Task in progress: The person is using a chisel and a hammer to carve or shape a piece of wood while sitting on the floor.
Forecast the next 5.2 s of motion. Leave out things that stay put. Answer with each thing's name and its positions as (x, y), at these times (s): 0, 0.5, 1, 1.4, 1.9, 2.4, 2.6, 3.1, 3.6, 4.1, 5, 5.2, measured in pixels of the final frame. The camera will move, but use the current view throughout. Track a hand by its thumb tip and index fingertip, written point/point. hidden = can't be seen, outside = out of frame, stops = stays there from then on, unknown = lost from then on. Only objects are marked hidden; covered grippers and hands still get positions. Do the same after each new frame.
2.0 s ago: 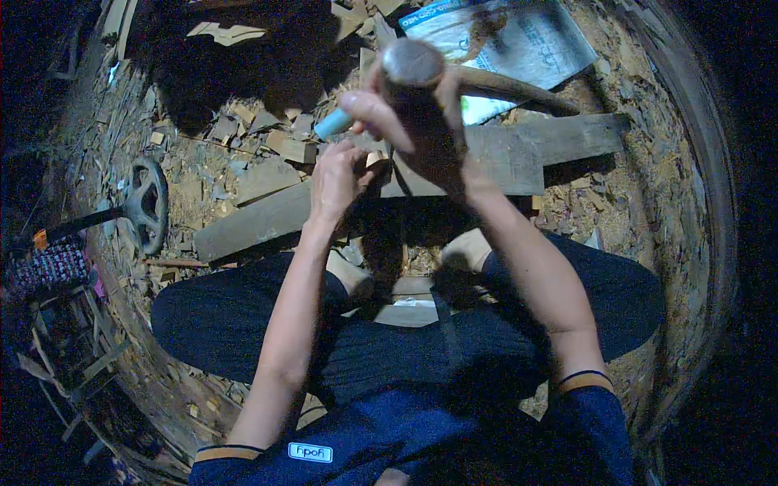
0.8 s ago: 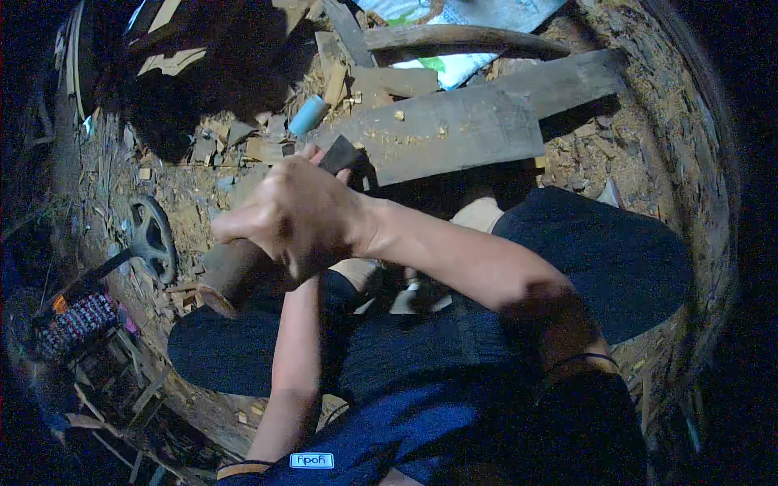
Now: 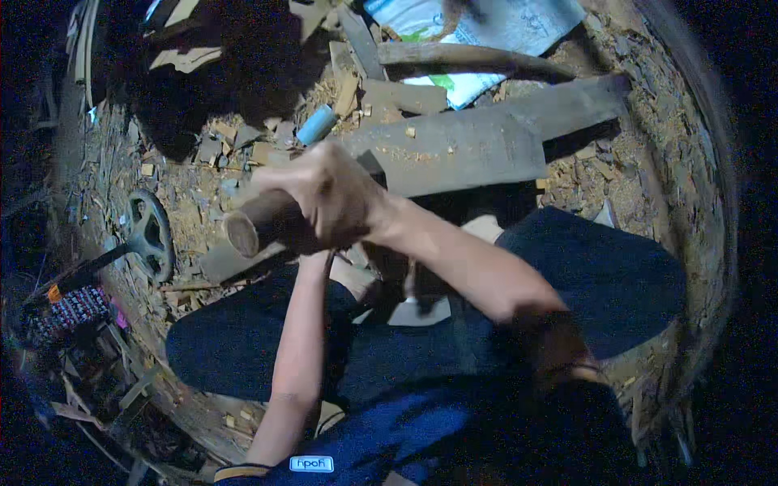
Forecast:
wooden-handled chisel: (310, 202) (297, 193) (409, 119) (397, 127) (381, 129) (403, 125) (386, 123) (343, 122) (387, 115) (347, 116) (303, 132) (293, 135)
left hand: (358, 167)/(351, 148) (361, 172)/(356, 149) (354, 164)/(345, 141) (358, 161)/(335, 131) (359, 170)/(341, 147) (351, 171)/(331, 131) (353, 174)/(338, 141) (356, 180)/(344, 147) (352, 163)/(349, 153) (346, 163)/(340, 148) (348, 172)/(345, 155) (348, 172)/(343, 154)
right hand: (265, 233)/(269, 203) (263, 225)/(275, 184) (361, 74)/(381, 90) (347, 93)/(372, 106) (331, 107)/(361, 117) (355, 90)/(379, 105) (325, 89)/(354, 96) (293, 115)/(323, 114) (331, 88)/(360, 97) (276, 98)/(314, 102) (235, 143)/(273, 128) (220, 153)/(258, 136)

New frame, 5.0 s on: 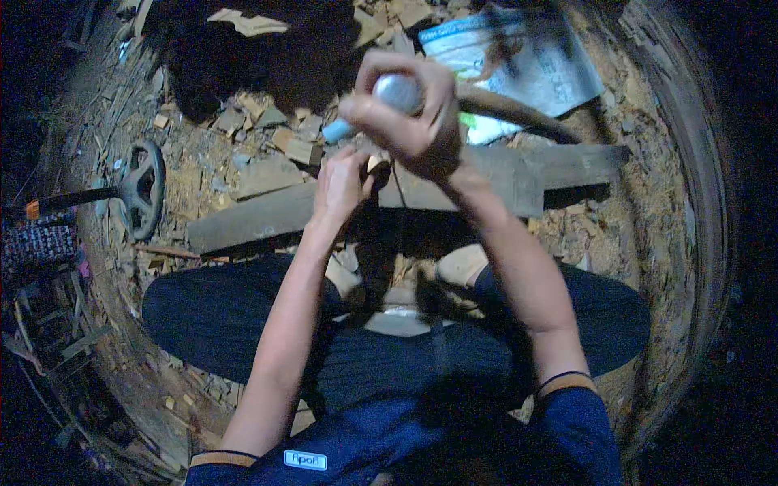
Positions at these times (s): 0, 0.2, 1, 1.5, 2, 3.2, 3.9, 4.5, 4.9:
wooden-handled chisel: (393, 117) (394, 114) (396, 115) (414, 118) (404, 109) (386, 95) (412, 103) (399, 101) (385, 109)
left hand: (366, 180)/(367, 164) (366, 180)/(366, 163) (364, 179)/(364, 157) (376, 176)/(366, 150) (371, 174)/(363, 143) (371, 177)/(370, 142) (371, 174)/(373, 140) (372, 177)/(377, 142) (367, 180)/(365, 125)
right hand: (335, 102)/(364, 105) (330, 101)/(358, 105) (344, 97)/(369, 98) (371, 94)/(389, 103) (366, 78)/(372, 34) (352, 61)/(368, 71) (383, 62)/(397, 75) (366, 67)/(383, 77) (342, 84)/(359, 90)

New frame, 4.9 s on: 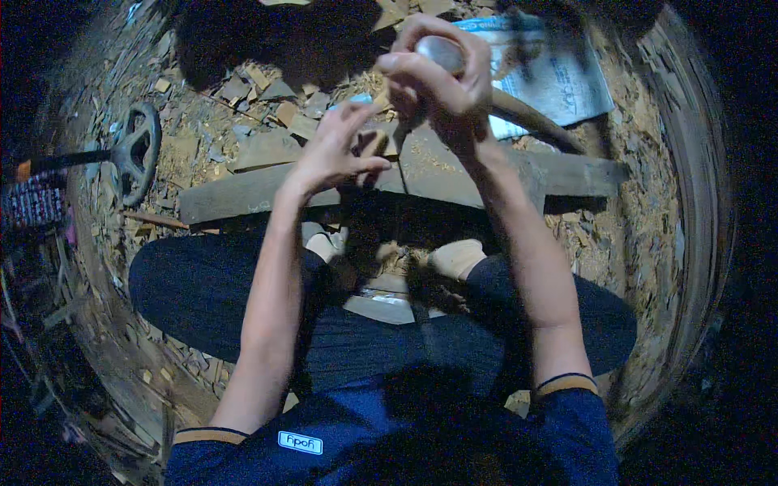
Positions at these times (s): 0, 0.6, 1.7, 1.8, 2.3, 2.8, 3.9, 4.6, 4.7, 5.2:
wooden-handled chisel: (421, 91) (398, 80) (397, 113) (363, 105) (244, 136) (210, 126) (294, 137) (340, 108) stops
left hand: (377, 162)/(383, 107) (414, 109)/(400, 52) (432, 108)/(413, 93) (391, 84)/(371, 76) (245, 100)/(239, 110) (213, 94)/(209, 102) (301, 90)/(294, 103) (351, 64)/(341, 74) (341, 63)/(334, 73) (344, 61)/(335, 71)
right hand: (384, 60)/(396, 69) (362, 77)/(372, 43) (514, 116)/(515, 90) (517, 116)/(520, 93) (406, 97)/(390, 83) (351, 86)/(328, 86) (391, 167)/(377, 118) (375, 164)/(371, 128) stops

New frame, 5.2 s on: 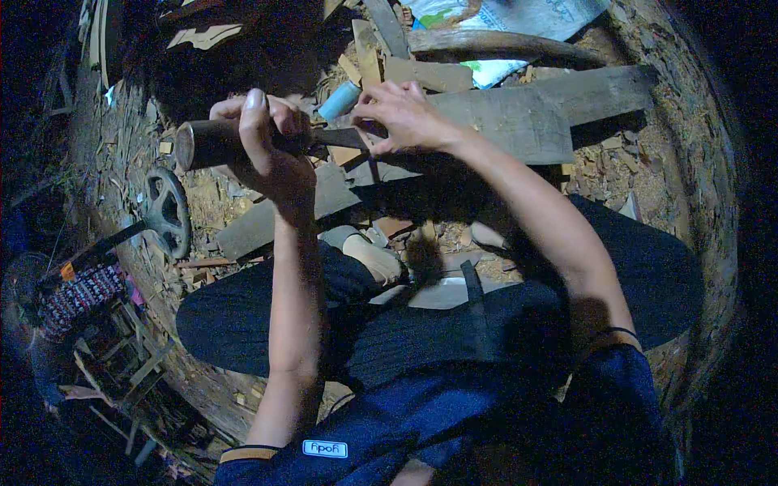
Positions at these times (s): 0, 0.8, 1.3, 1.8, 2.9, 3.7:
wooden-handled chisel: (270, 141) (213, 182) (256, 165) (270, 145) (260, 139) (267, 135)
small wood block: (370, 135) (345, 154) (367, 142) (366, 140) (366, 140) hidden
long curved wooden club mallet: (507, 46) (507, 46) (507, 46) (507, 46) (504, 45) (504, 21)
left hand: (250, 95)/(253, 106) (166, 158)/(180, 159) (228, 127)/(245, 132) (267, 100)/(262, 108) (237, 101)/(244, 107) (282, 96)/(275, 107)
right hand: (376, 153)/(355, 117) (381, 157)/(360, 149) (381, 154)/(361, 116) (414, 87)/(407, 60) (506, 55)/(485, 29) (512, 40)/(488, 5)

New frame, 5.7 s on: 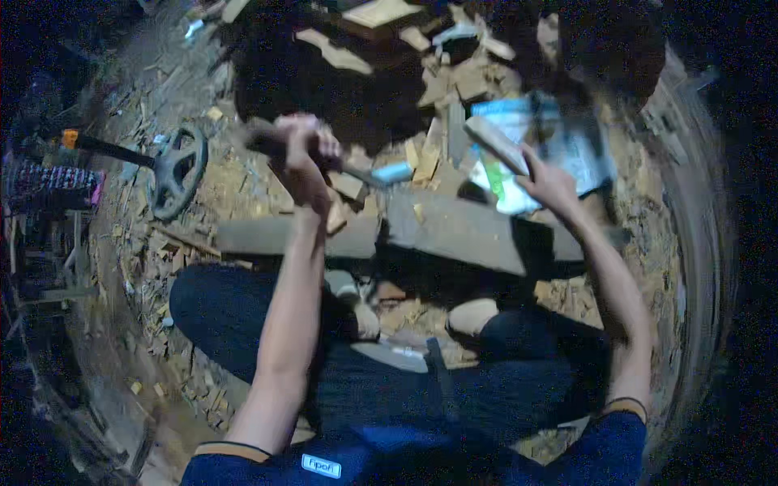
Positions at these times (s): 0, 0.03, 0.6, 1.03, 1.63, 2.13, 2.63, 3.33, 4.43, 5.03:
wooden-handled chisel: (314, 156) (303, 153) (296, 151) (423, 130) (492, 163) (483, 162) (474, 167) (479, 168) (478, 164) (487, 162)
small wood block: hidden hidden hidden hidden (348, 167) (354, 197) (398, 204) (408, 209) (401, 211) (404, 215)
long curved wooden club mallet: (535, 170) (532, 171) (534, 186) stops
left hand: (312, 122)/(309, 133) (303, 119)/(300, 131) (316, 116)/(306, 128) (431, 151)/(421, 105) (354, 170)/(348, 157) (350, 216)/(361, 190) (401, 229)/(412, 193) (403, 196)/(409, 195) (397, 226)/(402, 197) (406, 229)/(405, 200)
right hand: (502, 174)/(506, 137) (505, 171)/(508, 137) (414, 177)/(410, 144) (400, 124)/(398, 90) (478, 141)/(480, 140) (462, 150)/(471, 149) (445, 164)/(464, 165) (449, 156)/(461, 167) (466, 130)/(469, 139) (482, 137)/(485, 140)

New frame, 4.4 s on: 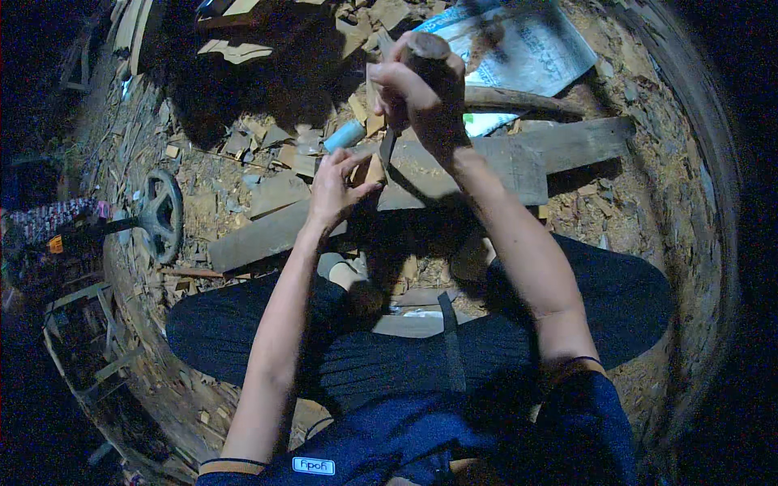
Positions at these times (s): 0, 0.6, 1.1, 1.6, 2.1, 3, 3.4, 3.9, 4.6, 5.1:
wooden-handled chisel: (406, 100) (423, 92) (430, 101) (435, 107) (416, 118) (423, 114) (420, 116) (420, 118) (419, 116) (412, 120)
small wood block: (373, 170) (377, 172) (366, 172) (371, 166) (371, 167) (368, 168) (365, 170) (369, 169) (367, 173) (359, 162)
left hand: (373, 187)/(369, 155) (381, 188)/(371, 158) (351, 165)/(364, 163) (369, 179)/(369, 163) (370, 185)/(363, 152) (352, 161)/(365, 159) (350, 158)/(363, 169) (373, 173)/(368, 163) (369, 191)/(367, 162) (380, 173)/(361, 145)
right hand: (372, 66)/(385, 75) (405, 66)/(413, 66) (393, 72)/(407, 80) (402, 83)/(411, 95) (379, 89)/(390, 98) (397, 83)/(408, 94) (392, 88)/(404, 96) (389, 90)/(401, 96) (385, 88)/(398, 95) (379, 92)/(393, 96)

